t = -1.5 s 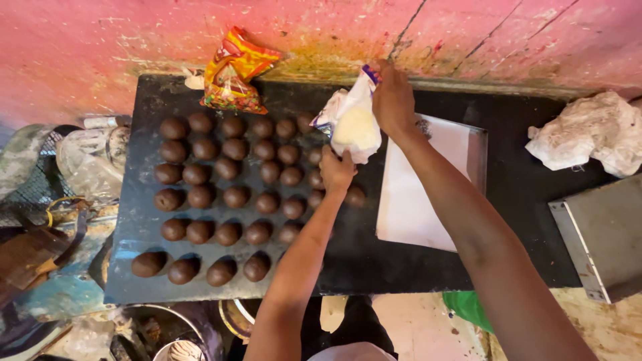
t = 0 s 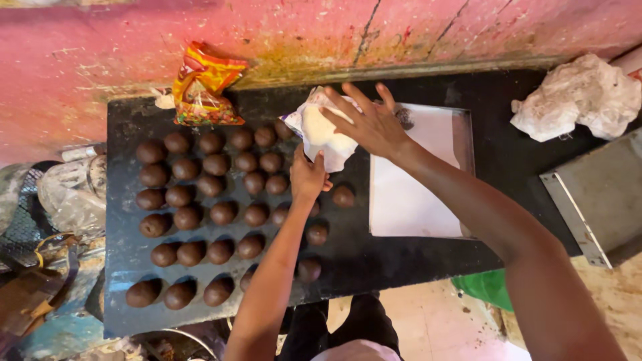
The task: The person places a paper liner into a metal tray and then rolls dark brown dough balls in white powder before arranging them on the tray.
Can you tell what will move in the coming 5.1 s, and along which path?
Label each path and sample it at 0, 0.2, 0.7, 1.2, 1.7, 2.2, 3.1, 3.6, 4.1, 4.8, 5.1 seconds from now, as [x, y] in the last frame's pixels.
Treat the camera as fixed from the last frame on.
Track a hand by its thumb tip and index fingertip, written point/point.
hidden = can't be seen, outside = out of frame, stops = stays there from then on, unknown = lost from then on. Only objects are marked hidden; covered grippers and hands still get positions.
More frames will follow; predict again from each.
dark brown dough ball: [343, 196] [342, 200] [338, 211] [343, 137] [339, 128] [414, 155] [421, 126] [425, 113] stops
dark brown dough ball: [317, 234] [317, 234] [317, 234] [317, 234] [317, 234] [317, 234] [317, 234] [317, 234] [317, 234] [338, 152] [331, 140]
left hand: [322, 152]/[310, 146] [321, 171]/[304, 155] [292, 237]/[286, 221] [291, 265]/[288, 249] [303, 271]/[303, 255] [341, 267]/[340, 249] [404, 255]/[396, 230] [398, 250]/[383, 226] stops
right hand: [339, 132]/[324, 110] [340, 197]/[336, 178] [329, 219]/[339, 197] [332, 162]/[339, 137] [334, 128]/[334, 122] [405, 162]/[410, 146] [408, 134]/[409, 102] [412, 129]/[433, 87] [369, 183]/[371, 176] [330, 173]/[336, 148] [326, 166]/[323, 144]

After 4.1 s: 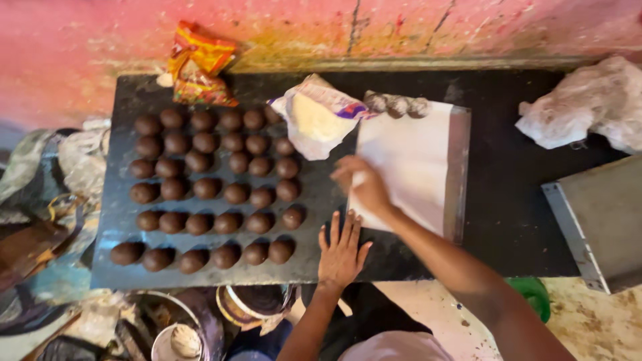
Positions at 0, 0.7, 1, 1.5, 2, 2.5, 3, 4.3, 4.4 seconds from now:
dark brown dough ball: [293, 217] [320, 139] [316, 127] [333, 129] [441, 127] [441, 112] stops
dark brown dough ball: [281, 250] [281, 250] [281, 250] [281, 250] [281, 250] [281, 250] [274, 254] [343, 148] [359, 155]
right hand: [346, 173]/[348, 166] [308, 159]/[316, 135] [308, 152]/[305, 130] [339, 125]/[334, 120] [428, 137]/[443, 118] [431, 120]/[451, 95] [270, 271]/[270, 246] [359, 142]/[351, 135] [374, 152]/[368, 142]

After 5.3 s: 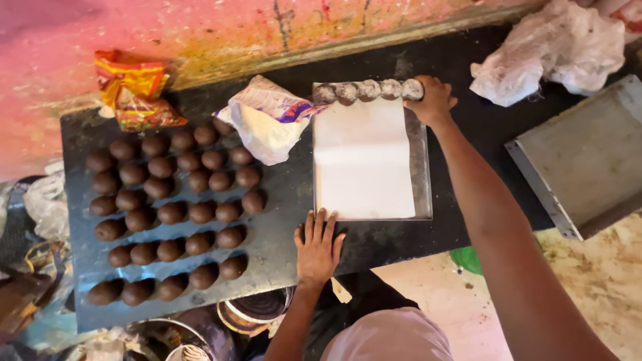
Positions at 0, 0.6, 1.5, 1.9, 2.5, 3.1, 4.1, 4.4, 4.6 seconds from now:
dark brown dough ball: [254, 202] [251, 204] [273, 154] [283, 133] [330, 118] [324, 117] stops
dark brown dough ball: [228, 211] [228, 211] [228, 211] [228, 211] [228, 211] [228, 211] [262, 132] [266, 126] [284, 126]
right hand: [404, 103]/[416, 76] [241, 214]/[249, 193] [257, 135]/[245, 119] [287, 132]/[285, 122] [323, 128]/[333, 105] [317, 134]/[333, 109] [249, 157]/[252, 130] [268, 154]/[256, 134] [257, 124]/[242, 113]

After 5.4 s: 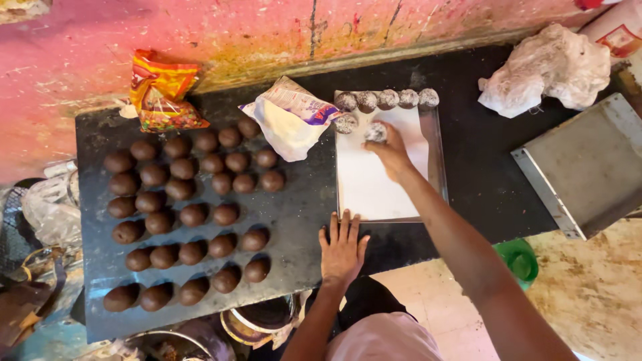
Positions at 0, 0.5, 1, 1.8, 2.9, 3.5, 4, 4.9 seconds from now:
dark brown dough ball: [376, 132] [368, 121] [366, 139] stops
dark brown dough ball: [272, 180] [272, 180] [272, 180] [298, 126] [342, 161] [388, 122] [389, 146] [389, 146]
left hand: [367, 237]/[356, 215] [367, 235]/[354, 214] [371, 240]/[359, 216] [369, 240]/[355, 216] [368, 237]/[356, 214] [367, 238]/[358, 221] [351, 268]/[355, 245] [350, 267]/[353, 247]
right hand: [364, 142]/[371, 123] [362, 134]/[374, 108] [345, 172]/[353, 149] [290, 148]/[297, 121] [357, 157]/[350, 146] [380, 141]/[396, 108] [306, 184]/[307, 172] [257, 235]/[265, 223]

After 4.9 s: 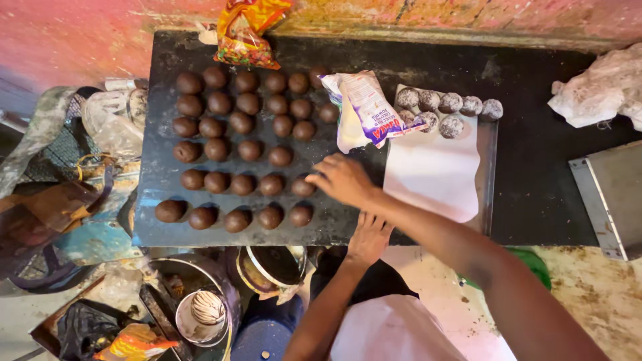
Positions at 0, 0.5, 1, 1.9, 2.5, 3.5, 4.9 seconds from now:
white and purple powder bag: [363, 108] [363, 108] [363, 108] [363, 108] [363, 108] [369, 149] [358, 176]
dark brown dough ball: [303, 186] [345, 157] [373, 123] [376, 153] [470, 135] [497, 92] [497, 92]
left hand: [385, 235]/[392, 216] [387, 231]/[394, 215] [387, 230]/[396, 213] [393, 228]/[400, 214] [394, 227]/[402, 213] [335, 166]/[329, 172] [342, 194]/[346, 188]
right hand: [312, 179]/[321, 170] [339, 162]/[335, 150] [367, 141]/[371, 117] [386, 153]/[385, 145] [459, 143]/[486, 123] [396, 180]/[399, 168] [400, 231]/[414, 211]

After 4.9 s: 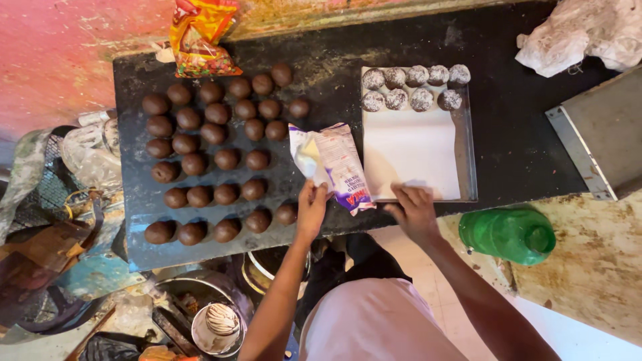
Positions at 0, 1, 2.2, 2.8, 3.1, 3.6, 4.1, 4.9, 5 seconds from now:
white and purple powder bag: [329, 163] [325, 145] [333, 112] [348, 28] [331, 27] stops
metal tray with paper liner: [417, 134] [438, 96] stops
dark brown dough ball: [287, 213] [287, 213] [287, 213] [287, 213] [287, 213] [312, 186] [339, 158] [366, 139] [387, 128]
left hand: [323, 184]/[327, 178] [316, 139]/[317, 131] [319, 92]/[324, 89] [313, 13]/[316, 24] [283, 67]/[285, 65] [297, 225]/[288, 196] [313, 184]/[277, 159] [301, 184]/[279, 165] [302, 184]/[280, 165]
right hand: [386, 210]/[396, 188] [345, 129]/[346, 134] [358, 105]/[348, 107] [358, 53]/[348, 59] [369, 33]/[358, 45] [325, 165]/[324, 151] [337, 176]/[337, 149] [380, 128]/[367, 126] [401, 120]/[389, 118]

